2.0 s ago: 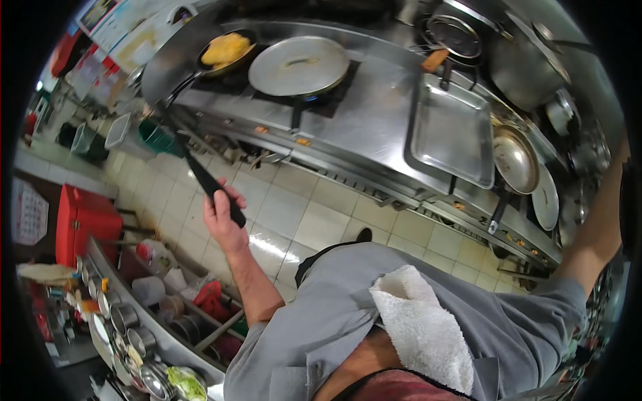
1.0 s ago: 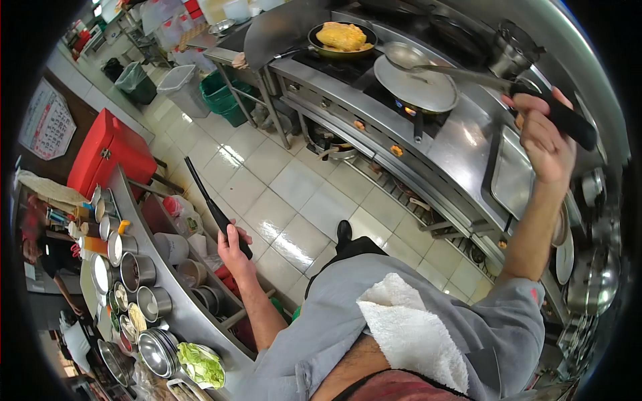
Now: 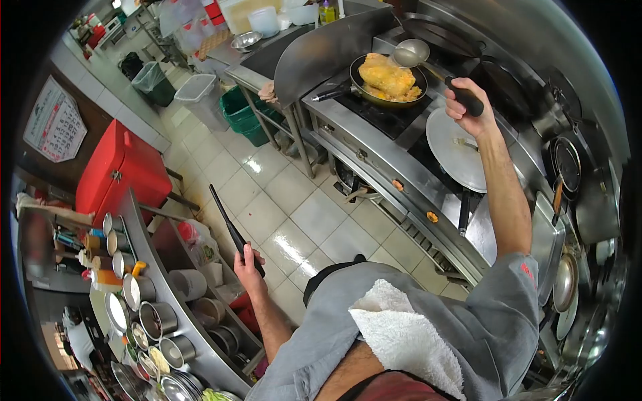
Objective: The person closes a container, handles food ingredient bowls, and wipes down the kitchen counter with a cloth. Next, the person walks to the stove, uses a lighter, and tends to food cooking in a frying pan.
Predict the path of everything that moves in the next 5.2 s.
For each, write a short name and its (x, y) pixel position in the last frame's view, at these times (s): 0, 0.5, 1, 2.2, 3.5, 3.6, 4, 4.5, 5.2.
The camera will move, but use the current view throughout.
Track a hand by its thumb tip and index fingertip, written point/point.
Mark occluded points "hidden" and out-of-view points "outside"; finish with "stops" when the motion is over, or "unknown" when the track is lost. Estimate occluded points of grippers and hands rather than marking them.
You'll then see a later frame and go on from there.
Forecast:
long black utility lighter: (234, 233) (234, 198) (256, 176) (366, 293) (265, 235) (244, 235) (201, 250) (179, 260) (217, 132)
long steel ladle with dark handle: (437, 75) (446, 93) (605, 217) hidden (616, 238) (610, 248) (567, 202) (454, 91) (448, 115)
left hand: (245, 243)/(250, 241) (240, 212)/(247, 213) (261, 180)/(276, 177) (374, 296)/(382, 280) (275, 241)/(289, 233) (252, 241)/(266, 233) (209, 256)/(221, 249) (183, 262)/(193, 255) (224, 135)/(232, 132)
right hand: (458, 79)/(456, 85) (457, 130)/(454, 114) (604, 251)/(607, 228) unknown

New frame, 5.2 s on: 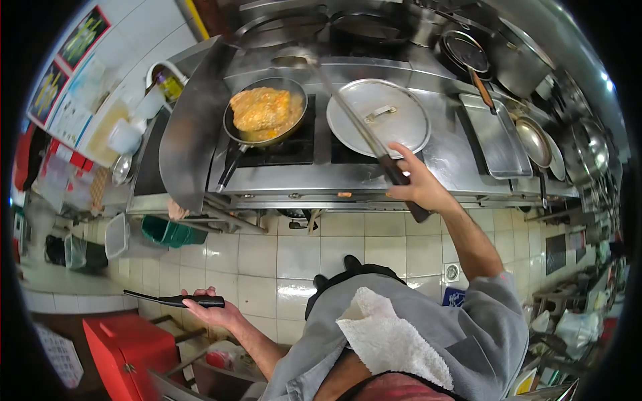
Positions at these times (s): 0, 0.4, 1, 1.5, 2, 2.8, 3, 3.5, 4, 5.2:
long black utility lighter: (176, 301) (185, 249) (258, 213) (302, 194) (289, 174) (279, 159) (280, 160) (322, 189) (343, 206) (281, 172)
long steel ladle with dark handle: (351, 115) (457, 128) (455, 117) stops
left hand: (183, 301)/(185, 287) (196, 253)/(196, 239) (283, 210)/(273, 204) (261, 206)/(255, 203) (259, 190)/(253, 191) (252, 193)/(252, 195) (271, 221)/(272, 224) (328, 213)/(328, 209) (365, 264)/(361, 266) (245, 201)/(247, 201)
right hand: (396, 190)/(392, 143) (458, 179)/(463, 153) (419, 147)/(431, 125) (295, 212)/(305, 195) (284, 178)/(291, 179) (272, 148)/(275, 159) (271, 154)/(275, 164) (319, 172)/(316, 188) (337, 190)/(338, 207) (272, 159)/(276, 171)

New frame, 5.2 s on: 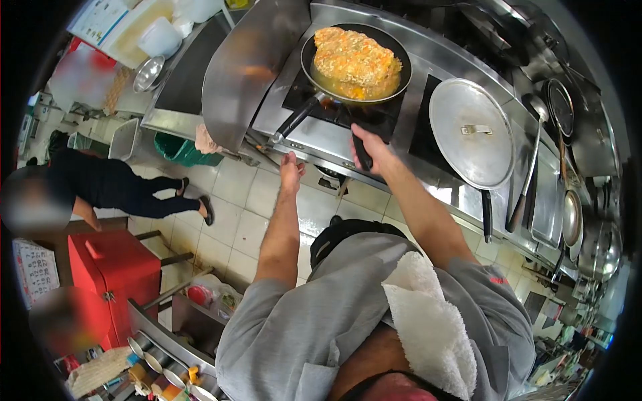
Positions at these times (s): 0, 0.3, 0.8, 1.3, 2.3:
long black utility lighter: (359, 145) (378, 185) (400, 200) (405, 212) (432, 245)
left hand: (292, 151)/(293, 151) (293, 142)/(299, 142) (301, 141)/(299, 140) (302, 142)/(297, 138) (305, 146)/(293, 139)
right hand: (354, 125)/(354, 141) (383, 184)/(377, 193) (402, 205)/(401, 214) (406, 216)/(404, 223) (432, 259)/(429, 256)

